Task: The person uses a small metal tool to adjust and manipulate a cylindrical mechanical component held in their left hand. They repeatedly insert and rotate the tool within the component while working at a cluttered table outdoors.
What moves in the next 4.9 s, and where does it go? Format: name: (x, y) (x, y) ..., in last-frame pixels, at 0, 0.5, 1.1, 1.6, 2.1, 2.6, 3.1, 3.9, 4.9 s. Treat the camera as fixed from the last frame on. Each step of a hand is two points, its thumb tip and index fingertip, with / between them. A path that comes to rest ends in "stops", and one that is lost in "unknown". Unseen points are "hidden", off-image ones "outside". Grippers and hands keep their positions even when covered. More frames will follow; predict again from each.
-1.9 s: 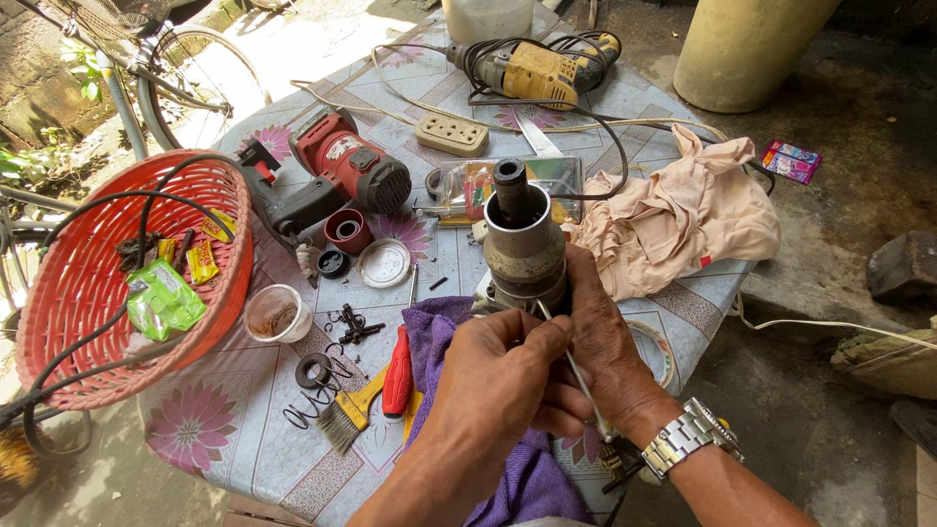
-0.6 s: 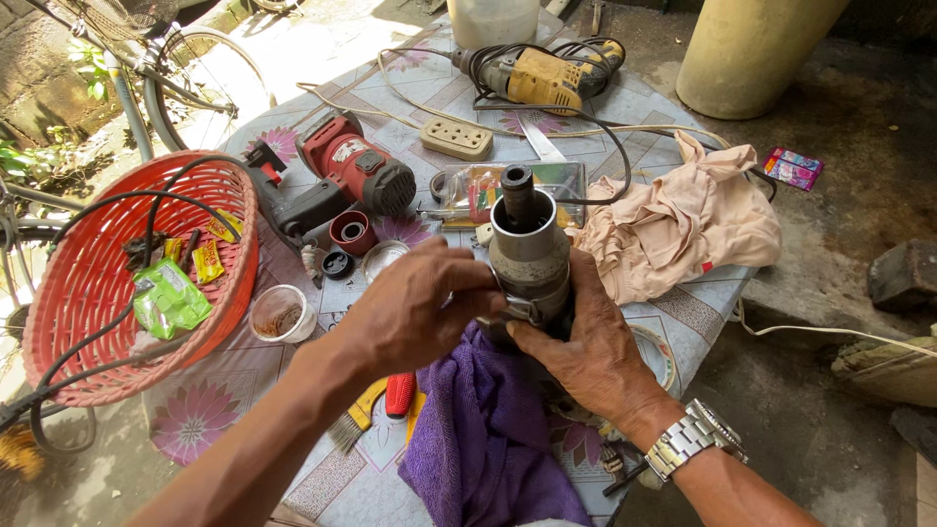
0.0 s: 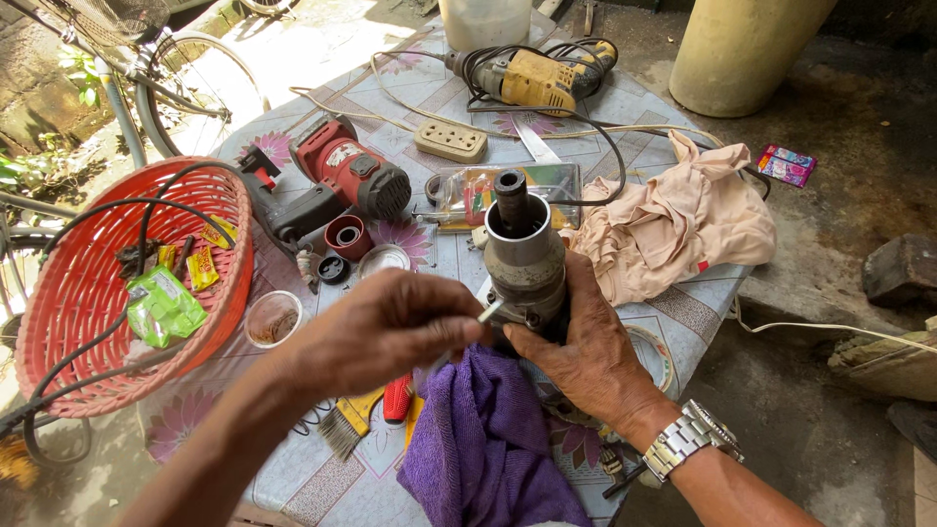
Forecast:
silver hex key: (482, 316) (511, 388) (528, 386) (563, 375) (557, 380) (493, 308) (488, 281) (522, 385) (523, 334)
left hand: (476, 338)/(480, 355) (520, 348)/(527, 375) (534, 342)/(545, 364) (551, 325)/(567, 356) (544, 324)/(566, 350) (488, 308)/(467, 327) (486, 295)/(487, 310) (526, 354)/(536, 380) (529, 335)/(543, 371)
right hand: (509, 333)/(551, 239) (513, 331)/(547, 251) (513, 326)/(551, 244) (527, 337)/(548, 243) (522, 340)/(547, 246) (510, 335)/(549, 248) (513, 332)/(548, 253) (515, 329)/(548, 257) (509, 334)/(544, 256)

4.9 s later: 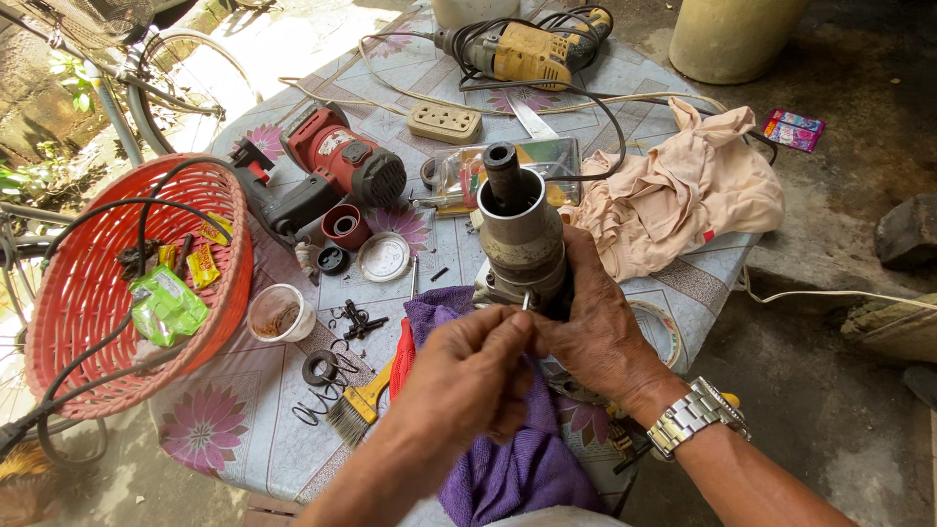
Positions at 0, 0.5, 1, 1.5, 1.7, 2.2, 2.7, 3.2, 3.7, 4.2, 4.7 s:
silver hex key: (523, 313) (494, 285) (490, 281) (502, 293) (493, 349) (558, 360) (579, 352) (593, 318) (612, 293) (612, 298) (535, 299)
left hand: (529, 314)/(544, 350) (491, 282)/(452, 280) (484, 275)/(492, 288) (489, 311)/(500, 317) (504, 342)/(508, 354) (548, 322)/(561, 340) (565, 318)/(579, 338) (578, 302)/(603, 324) (567, 277)/(605, 294) (551, 277)/(603, 290) (534, 304)/(543, 355)
right hand: (508, 314)/(542, 233) (510, 315)/(542, 233) (510, 310)/(545, 228) (511, 312)/(545, 230) (514, 312)/(548, 228) (514, 320)/(547, 230) (528, 303)/(548, 221) (536, 310)/(537, 238) (538, 326)/(541, 277) (585, 295)/(558, 301) (520, 306)/(551, 224)

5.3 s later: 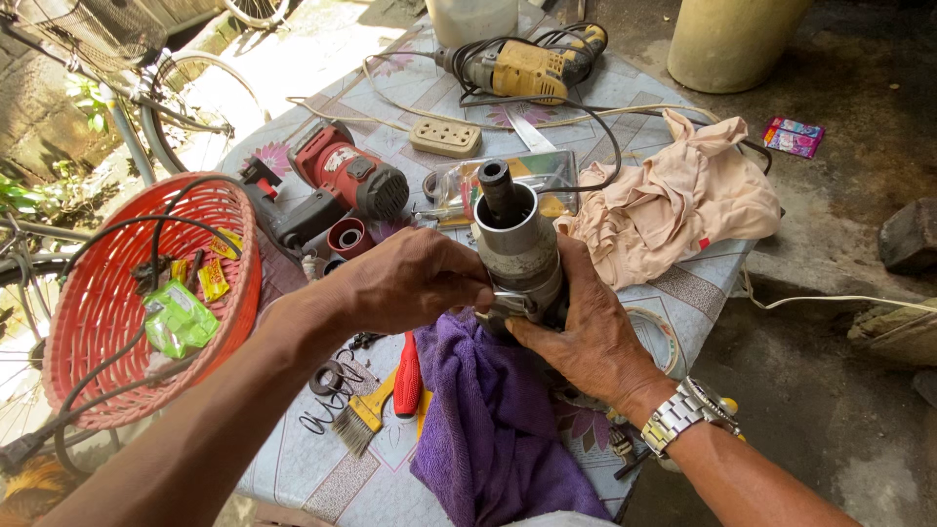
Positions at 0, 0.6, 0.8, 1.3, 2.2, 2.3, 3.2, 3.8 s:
silver hex key: (495, 296) (475, 309) (492, 353) (574, 358) (601, 324) (604, 318) (602, 292) (596, 298)
left hand: (486, 296)/(483, 299) (477, 312)/(475, 336) (507, 327)/(506, 357) (562, 329)/(574, 349) (576, 307)/(606, 320) (577, 299)/(611, 313) (562, 283)/(607, 285) (548, 282)/(598, 290)
right hand: (513, 325)/(544, 237) (511, 323)/(549, 229) (509, 321)/(547, 236) (525, 312)/(544, 242) (599, 317)/(561, 309) (602, 328)/(578, 301) (584, 335)/(600, 309) (589, 316)/(603, 294)

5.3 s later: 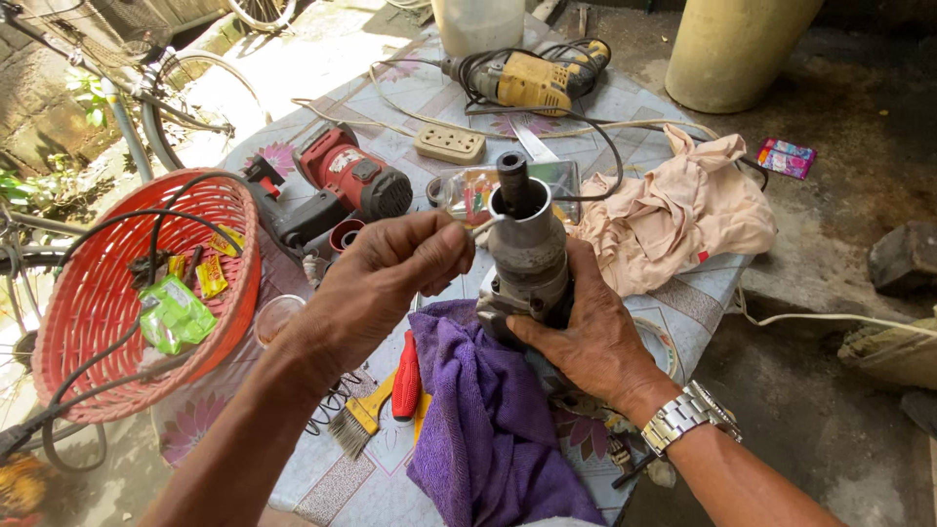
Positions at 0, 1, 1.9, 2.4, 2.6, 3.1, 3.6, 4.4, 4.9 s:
grey metal hammer drill gearbox: (529, 259) (564, 222) (531, 262) stops
silver hex key: (476, 231) (465, 306) (486, 337) (504, 343) (520, 337) (458, 285) (486, 242) (451, 246) (468, 339)
left hand: (455, 234)/(461, 276) (468, 282)/(484, 301) (484, 307)/(506, 334) (501, 311)/(519, 337) (515, 309)/(536, 332) (446, 289)/(446, 296) (482, 229)/(493, 214) (429, 232)/(427, 235) (459, 347)/(458, 337)
right hand: (511, 322)/(551, 238) (541, 291)/(561, 200) (505, 319)/(528, 249) (508, 312)/(535, 241) (508, 312)/(538, 246) (505, 318)/(538, 236) (505, 320)/(540, 230) (506, 317)/(549, 232) (496, 315)/(532, 251)

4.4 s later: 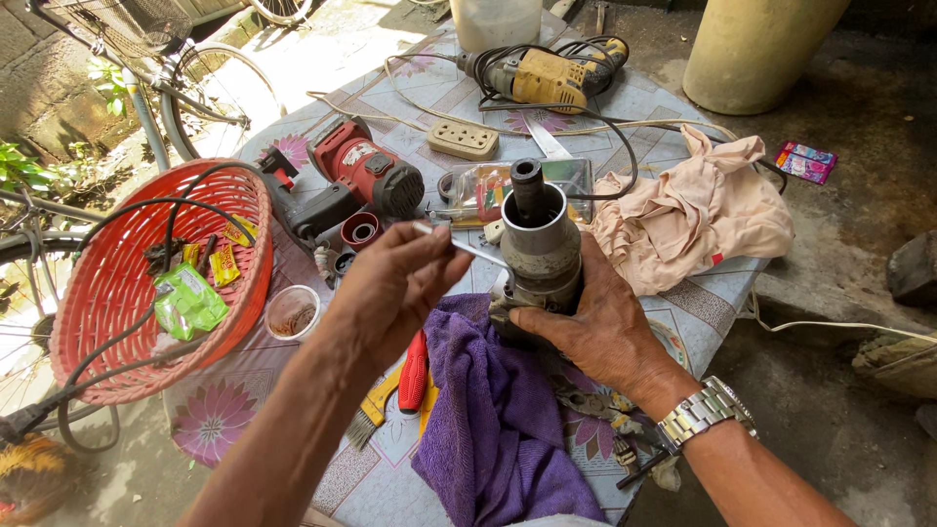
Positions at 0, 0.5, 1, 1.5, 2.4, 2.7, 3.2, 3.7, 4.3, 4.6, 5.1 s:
silver hex key: (461, 246) (476, 340) (484, 343) (505, 345) (468, 302) (456, 264) (466, 235) (476, 204) (494, 351) (490, 349) (505, 340)
left hand: (439, 232)/(437, 235) (467, 348)/(466, 338) (489, 348)/(497, 367) (513, 336)/(517, 367) (455, 306)/(450, 330) (431, 233)/(436, 257) (515, 197)/(514, 220) (461, 161)/(468, 190) (488, 357)/(501, 364) (487, 343)/(505, 354) (498, 331)/(520, 334)
right hand: (515, 319)/(560, 233) (505, 316)/(543, 253) (506, 313)/(543, 253) (508, 313)/(547, 247) (511, 314)/(545, 247) (510, 315)/(545, 246) (514, 317)/(549, 241) (508, 319)/(566, 236) (508, 317)/(544, 249) stops

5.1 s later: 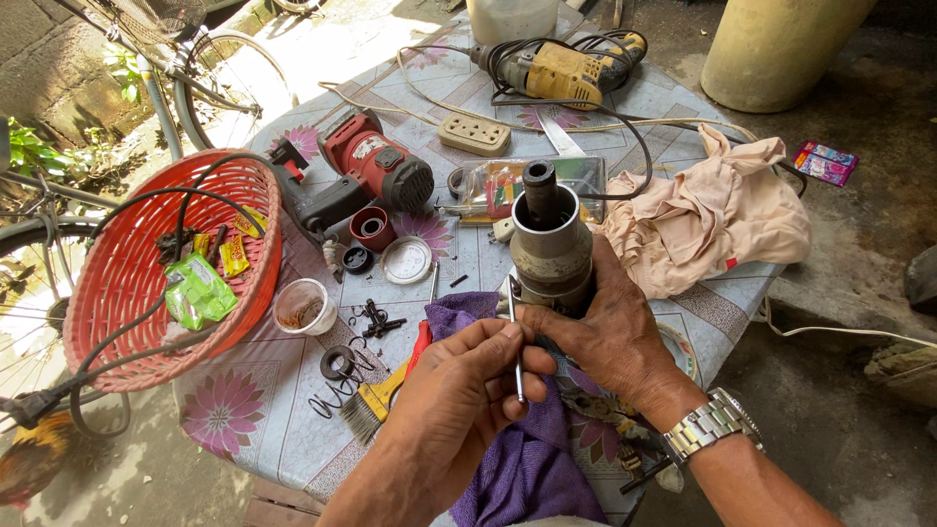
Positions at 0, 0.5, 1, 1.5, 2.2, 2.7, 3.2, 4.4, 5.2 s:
silver hex key: (515, 340) (522, 344) (540, 336) (539, 338) (547, 336) (503, 343) (495, 311) hidden (517, 336)
left hand: (509, 331)/(531, 334) (516, 335)/(537, 347) (538, 330)/(558, 337) (536, 332)/(557, 340) (546, 325)/(559, 336) (507, 315)/(517, 341) (495, 320)/(503, 342) (532, 203)/(528, 233) (496, 342)/(501, 344)

